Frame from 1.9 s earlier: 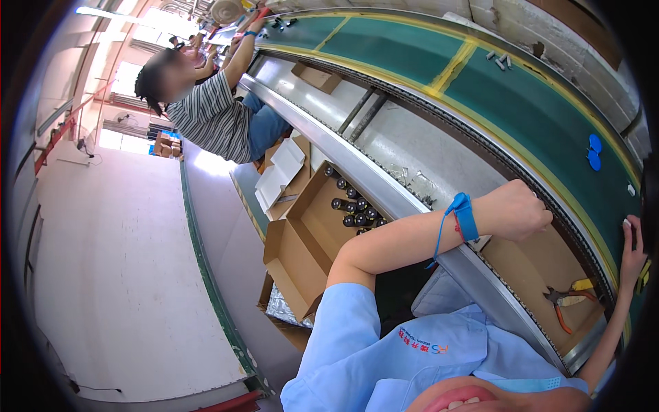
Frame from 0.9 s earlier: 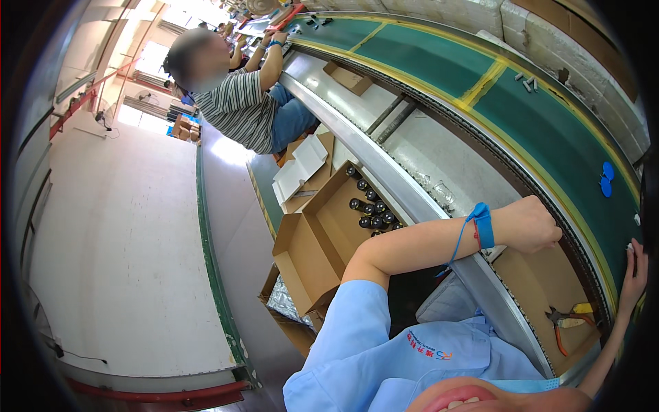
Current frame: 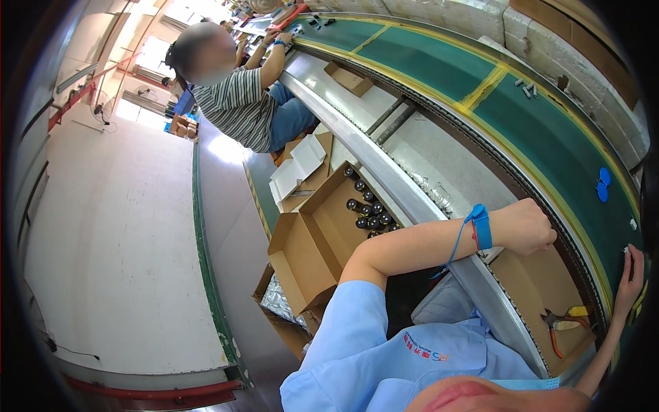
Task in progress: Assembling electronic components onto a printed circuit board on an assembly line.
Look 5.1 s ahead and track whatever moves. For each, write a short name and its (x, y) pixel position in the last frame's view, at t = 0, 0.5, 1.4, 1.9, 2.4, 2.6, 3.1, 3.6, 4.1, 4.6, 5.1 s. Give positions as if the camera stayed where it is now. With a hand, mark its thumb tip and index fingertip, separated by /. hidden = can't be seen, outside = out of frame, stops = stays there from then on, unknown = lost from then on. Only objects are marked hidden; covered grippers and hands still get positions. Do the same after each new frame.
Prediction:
green printed circuit board: hidden hidden hidden (283, 53) (283, 53) (283, 53) (362, 88) (402, 119) (497, 218) (538, 261) (538, 261)
small white connector: (625, 249) (624, 249) (623, 250) (624, 248) (626, 246) (627, 247) (626, 250) (627, 245) (613, 243) (518, 271) (518, 265)
left hand: (542, 250)/(537, 240) (538, 250)/(535, 241) (538, 249)/(535, 239) (538, 246)/(535, 238) (542, 240)/(540, 232) (535, 210)/(537, 205) (361, 102)/(340, 89) (411, 141)/(392, 118) (513, 299)/(518, 255) (489, 291)/(489, 280) (489, 285)/(490, 278)
right hand: (630, 258)/(632, 248) (629, 259)/(630, 248) (629, 258)/(630, 247) (630, 257)/(631, 249) (631, 255)/(632, 245) (630, 256)/(632, 244) (630, 260)/(631, 250) (631, 253)/(634, 243) (618, 250)/(619, 238) (528, 280)/(528, 273) (527, 279)/(528, 274)

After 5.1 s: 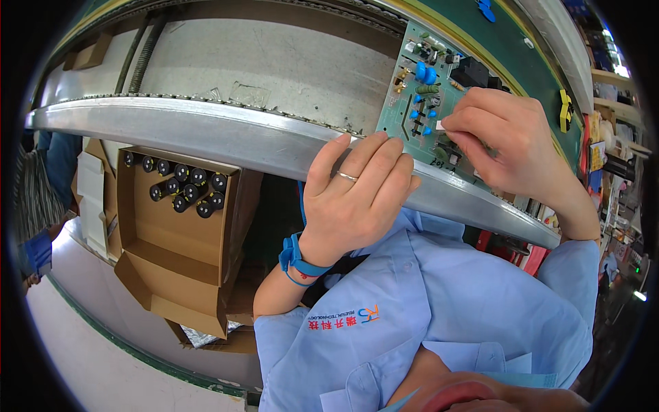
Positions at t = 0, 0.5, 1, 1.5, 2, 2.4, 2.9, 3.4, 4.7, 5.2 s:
blue disc component: (488, 14) (488, 14) (488, 14) (485, 3) (476, 19) (494, 18) (516, 99) (505, 109) (508, 98) (508, 98)
left hand: (409, 172)/(403, 161) (409, 175)/(404, 163) (408, 170)/(404, 160) (406, 172)/(402, 163) (383, 168)/(386, 161) (391, 161)/(393, 154) (384, 169)/(387, 168) (398, 185)/(383, 169) (350, 114)/(362, 95) outside
right hand: (459, 136)/(462, 130) (461, 137)/(460, 130) (460, 130)/(461, 126) (487, 12)/outside (477, 28)/(475, 10) (501, 22)/(493, 15) (531, 111)/(529, 99) (519, 132)/(520, 116) outside outside

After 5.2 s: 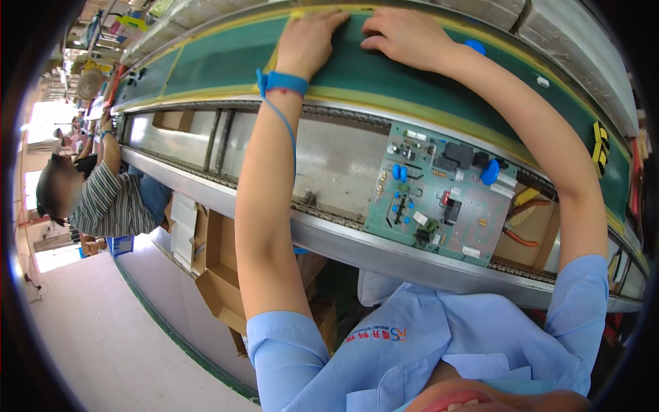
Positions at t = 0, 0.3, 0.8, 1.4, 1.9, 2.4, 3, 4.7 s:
grey resistor: hidden hidden (340, 196) (365, 222) (353, 210) (381, 201) (389, 194) (390, 205)
left hand: (328, 20)/(336, 11) (338, 35)/(336, 30) (342, 202)/(346, 185) (369, 225)/(368, 218) (356, 215)/(357, 194) (379, 205)/(373, 201) (388, 201)/(380, 201) (250, 238)/(236, 234)
right hand: (372, 40)/(372, 35) (397, 53)/(391, 50) (411, 221)/(406, 217) (409, 219)/(406, 214) (419, 219)/(407, 208) (495, 223)/(482, 213) (494, 244)/(482, 232) (504, 212)/(491, 204)

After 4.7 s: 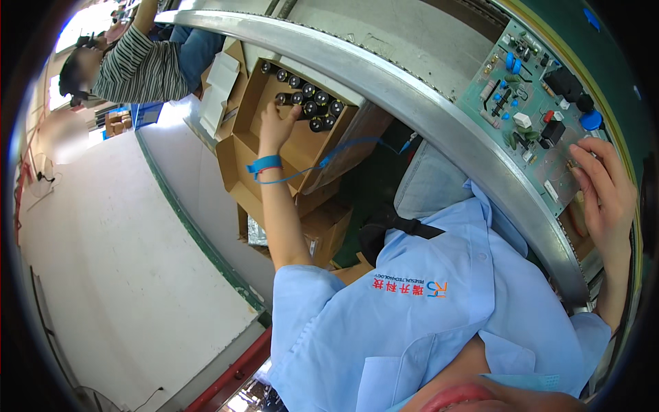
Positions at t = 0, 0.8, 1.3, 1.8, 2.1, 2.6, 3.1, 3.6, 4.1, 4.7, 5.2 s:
yellow transformer: hidden hidden hidden (626, 151) (595, 123) (555, 107) (553, 102) (552, 105) (550, 106) (552, 101) (550, 107)
left hand: (290, 107)/(275, 102) (303, 105)/(292, 90) (306, 107)/(295, 100) (318, 111)/(304, 98) (320, 112)/(302, 102) (321, 113)/(303, 102) (320, 113)/(303, 101) (319, 113)/(301, 101) (319, 114)/(301, 102) (315, 120)/(298, 105) (307, 118)/(293, 100)

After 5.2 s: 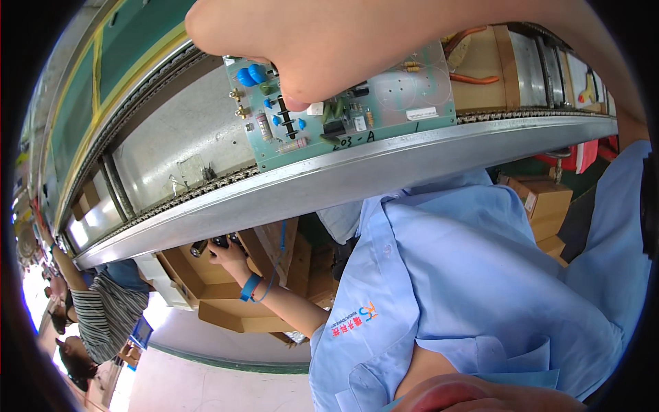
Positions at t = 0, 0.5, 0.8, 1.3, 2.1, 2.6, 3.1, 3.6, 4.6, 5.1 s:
black cylindrical capacitor: hidden hidden hidden (200, 298) (401, 32) (438, 29) stops
black cylindrical capacitor: hidden hidden hidden (200, 258) (370, 221) (370, 217) (386, 208) (430, 141) (400, 72) (401, 69)
black cylindrical capacitor: hidden hidden hidden (224, 280) (404, 235) (389, 259) (403, 255) (447, 236) (404, 201) (446, 218)
black cylindrical capacitor: hidden hidden hidden (246, 311) (393, 287) (382, 294) (396, 293) (433, 280) (406, 264) (430, 273)
left hand: (227, 238)/(206, 238) (227, 243)/(205, 243) (233, 231)/(213, 233) (209, 319)/(189, 285) (374, 265)/(376, 206) (342, 258)/(373, 205) (358, 252)/(391, 196) (416, 213)/(454, 186) (376, 225)/(406, 184) (401, 241)/(447, 194)
right hand: (340, 79)/(348, 42) (298, 88)/(283, 52) (329, 97)/(287, 57) (380, 184)/(274, 170) (437, 38)/(407, 5) (469, 38)/(444, 3) (459, 49)/(436, 14) (482, 173)/(453, 175) (440, 92)/(412, 70) (484, 253)/(457, 210)

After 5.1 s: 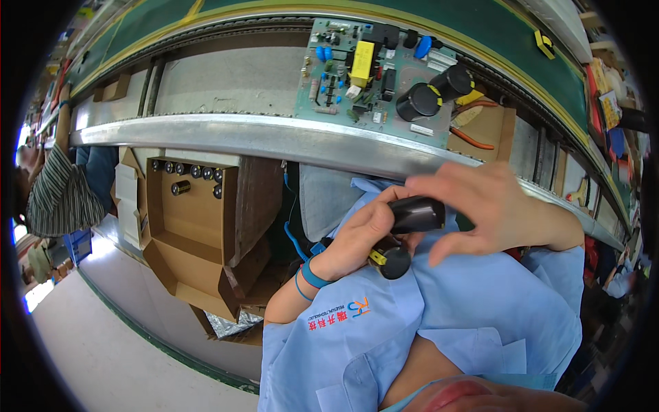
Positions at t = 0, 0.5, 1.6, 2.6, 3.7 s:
green printed circuit board: (378, 80) (378, 80) (383, 84) (562, 160) (600, 193)
black cylindrical capacitor: (416, 214) (459, 116) (454, 115) (454, 115) hidden
black cylindrical capacitor: (389, 257) (240, 213) (205, 227) (194, 218) (209, 213)
left hand: (376, 203)/(421, 202) (249, 217)/(232, 189) (212, 228)/(198, 224) (206, 215)/(189, 212) (216, 210)/(205, 204)
right hand: (443, 245)/(427, 191) (474, 133)/(469, 103) (315, 146)/(282, 112) (527, 211)/(535, 177) (599, 200)/(601, 192)

